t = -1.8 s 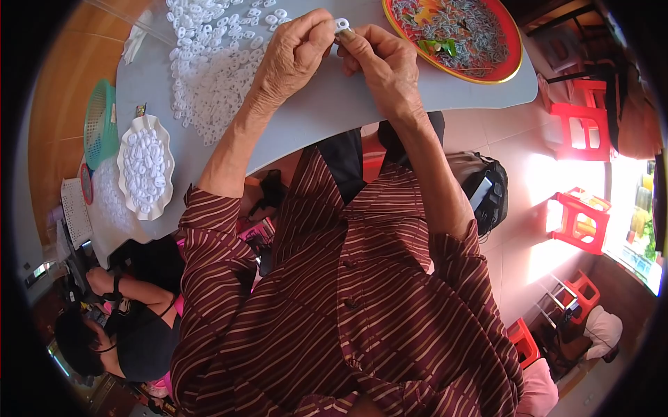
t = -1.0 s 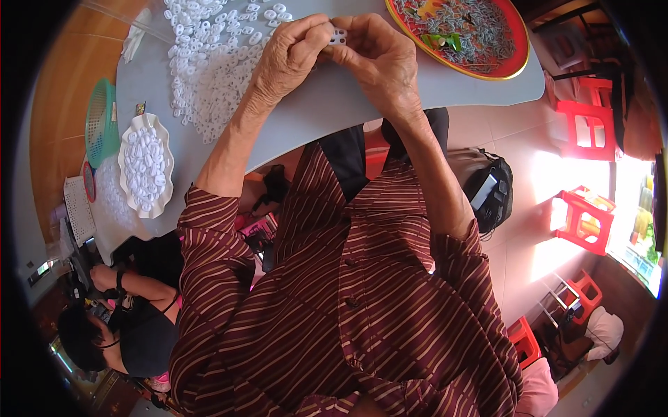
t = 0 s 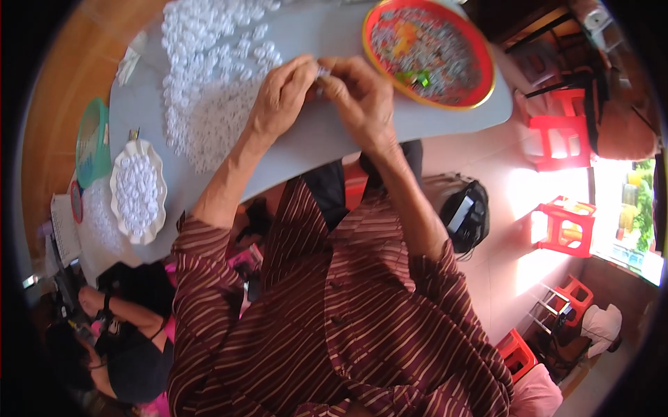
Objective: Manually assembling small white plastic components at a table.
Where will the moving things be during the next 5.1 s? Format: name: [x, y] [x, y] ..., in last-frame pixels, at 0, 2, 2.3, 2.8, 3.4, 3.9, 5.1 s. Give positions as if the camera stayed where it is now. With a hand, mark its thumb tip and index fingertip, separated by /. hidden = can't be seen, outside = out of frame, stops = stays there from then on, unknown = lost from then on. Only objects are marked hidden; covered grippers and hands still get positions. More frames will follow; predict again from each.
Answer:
small white plastic component: hidden hidden hidden [294, 61] [291, 54] [291, 59] [315, 76]
left hand: [313, 75]/[308, 67] [203, 48]/[232, 69] [222, 36]/[245, 63] [255, 46]/[268, 60] [284, 56]/[292, 59] [288, 61]/[293, 66] [309, 73]/[312, 87]
right hand: [323, 80]/[322, 71] [294, 56]/[292, 53] [299, 72]/[293, 69] [300, 57]/[296, 53] [298, 45]/[295, 50] [302, 55]/[299, 55] [390, 25]/[400, 21]

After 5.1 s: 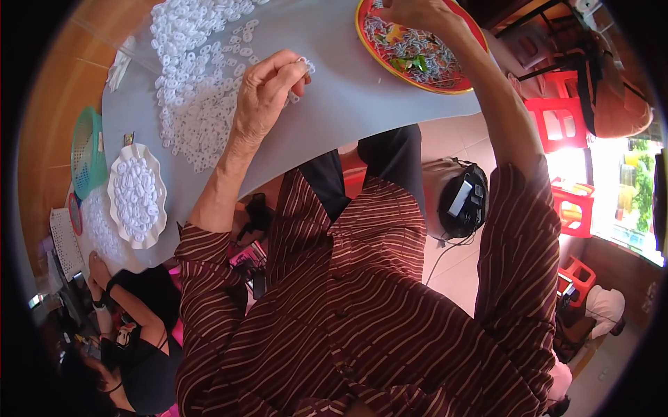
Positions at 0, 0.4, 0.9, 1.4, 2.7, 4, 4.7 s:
small white plastic component: [307, 66] [308, 66] [312, 71] [315, 72] [322, 63] stops
white oval plastic cap: hidden hidden hidden hidden [307, 68] [311, 52] [321, 58]
left hand: [301, 63]/[304, 77] [300, 66]/[307, 79] [308, 72]/[308, 85] [312, 73]/[308, 84] [296, 59]/[295, 63] [298, 52]/[304, 48] [314, 58]/[310, 64]
right hand: [379, 12]/[388, 6] [325, 62]/[321, 64] [326, 64]/[323, 48] [324, 67]/[323, 64] [327, 63]/[326, 67] [322, 71]/[327, 49] [322, 70]/[326, 51]

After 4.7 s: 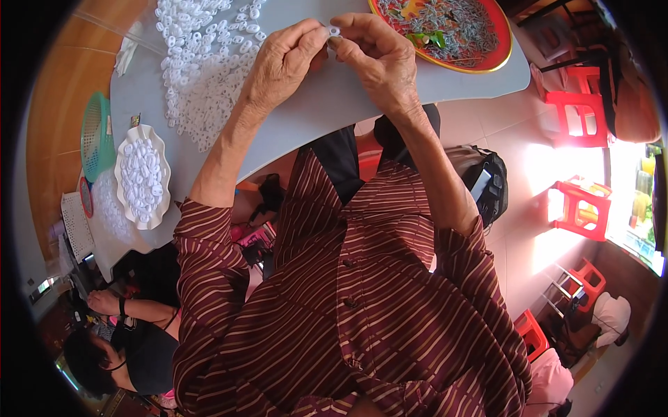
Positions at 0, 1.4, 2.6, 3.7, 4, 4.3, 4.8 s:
left hand: [325, 31]/[322, 38] [324, 32]/[318, 42] [322, 35]/[315, 41] [328, 32]/[330, 48] [351, 51]/[350, 85] [297, 61]/[306, 95] [273, 57]/[293, 78]
right hand: [334, 44]/[338, 25] [332, 52]/[333, 31] [326, 57]/[334, 41] [341, 46]/[340, 32] unknown

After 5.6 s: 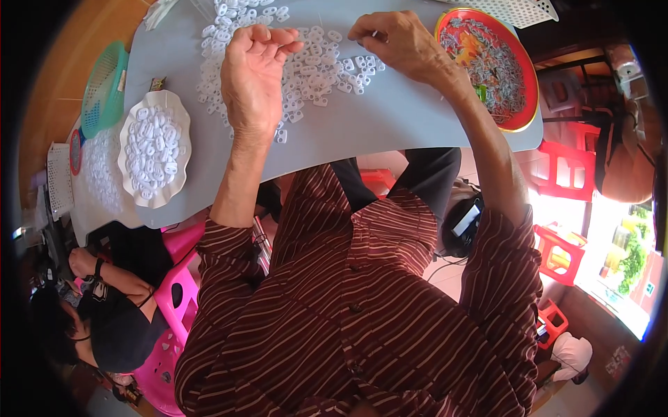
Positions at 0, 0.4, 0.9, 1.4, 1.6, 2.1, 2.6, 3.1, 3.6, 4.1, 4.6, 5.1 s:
small white plastic component: hidden hidden [377, 44] [391, 43] [378, 46] [378, 58] [382, 66] [390, 74] [391, 78] [391, 84] [392, 86] [397, 87]
left hand: [244, 35]/[267, 39] [262, 37]/[278, 44] [347, 39]/[359, 62] [372, 37]/[377, 56] [376, 45]/[377, 58] [377, 53]/[378, 62] [380, 63]/[379, 72] [386, 71]/[388, 82] [388, 75]/[386, 84] [388, 80]/[383, 89] [387, 81]/[384, 88] [393, 85]/[388, 88]
right hand: [367, 37]/[356, 33] [378, 58]/[371, 49] [385, 51]/[379, 43] [399, 46]/[392, 34] [393, 48]/[387, 41] [427, 38]/[422, 32] [457, 40]/[459, 38] [463, 32]/[458, 27] [409, 77]/[403, 68] [404, 83]/[399, 77] [406, 83]/[407, 67] [406, 84]/[408, 74]

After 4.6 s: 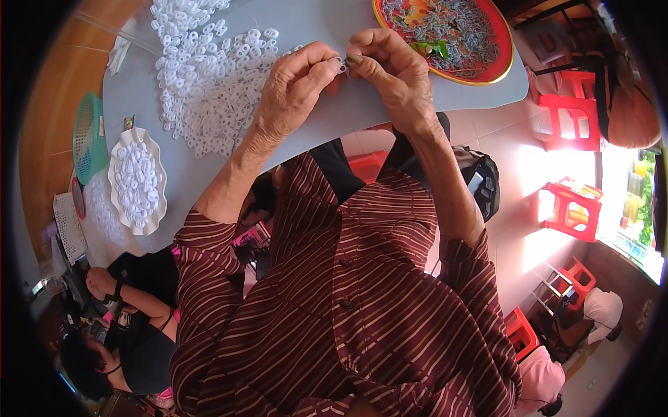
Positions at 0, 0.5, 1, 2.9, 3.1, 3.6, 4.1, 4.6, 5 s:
small white plastic component: [341, 66] [346, 66] [343, 58] [349, 52] [353, 51] [344, 58] [349, 51] [343, 59] [344, 64]
white oval plastic cap: hidden hidden hidden [277, 27] [296, 25] [339, 46] [350, 48] hidden hidden
left hand: [333, 62]/[335, 70] [340, 65]/[338, 70] [341, 62]/[342, 62] [271, 30]/[275, 20] [291, 27]/[290, 25] [334, 40]/[342, 45] [344, 45]/[341, 55] [338, 45]/[331, 54] [338, 51]/[330, 58]
right hand: [354, 58]/[353, 42] [353, 60]/[355, 49] [351, 53]/[353, 64] [353, 60]/[353, 59] [355, 59]/[356, 54] [349, 62]/[356, 40] [352, 61]/[355, 42] [337, 74]/[345, 51] [338, 74]/[351, 63]

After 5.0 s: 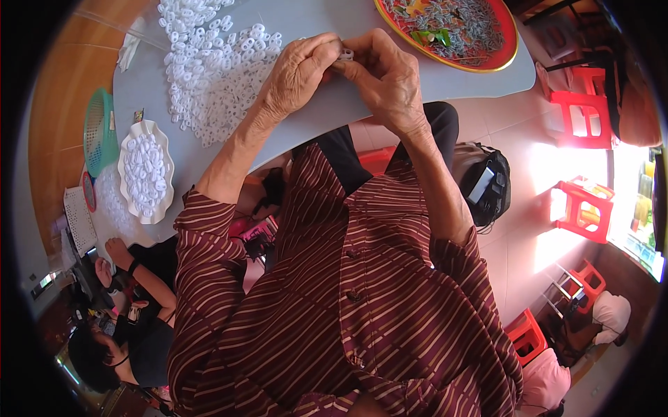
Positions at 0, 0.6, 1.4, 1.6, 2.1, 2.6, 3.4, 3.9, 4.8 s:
small white plastic component: hidden hidden hidden hidden hidden [308, 38] [325, 24] [327, 25] [318, 33]
left hand: [339, 42]/[332, 50] [333, 45]/[333, 45] [220, 17]/[236, 26] [205, 19]/[222, 25] [243, 16]/[260, 26] [254, 22]/[271, 30] [310, 23]/[316, 35] [326, 28]/[331, 40] [314, 30]/[321, 38]
right hand: [339, 64]/[351, 53] [343, 55]/[346, 48] outside [279, 40]/[276, 36] [328, 38]/[319, 33] [315, 34]/[311, 26] [331, 18]/[325, 10] [343, 23]/[341, 23] outside

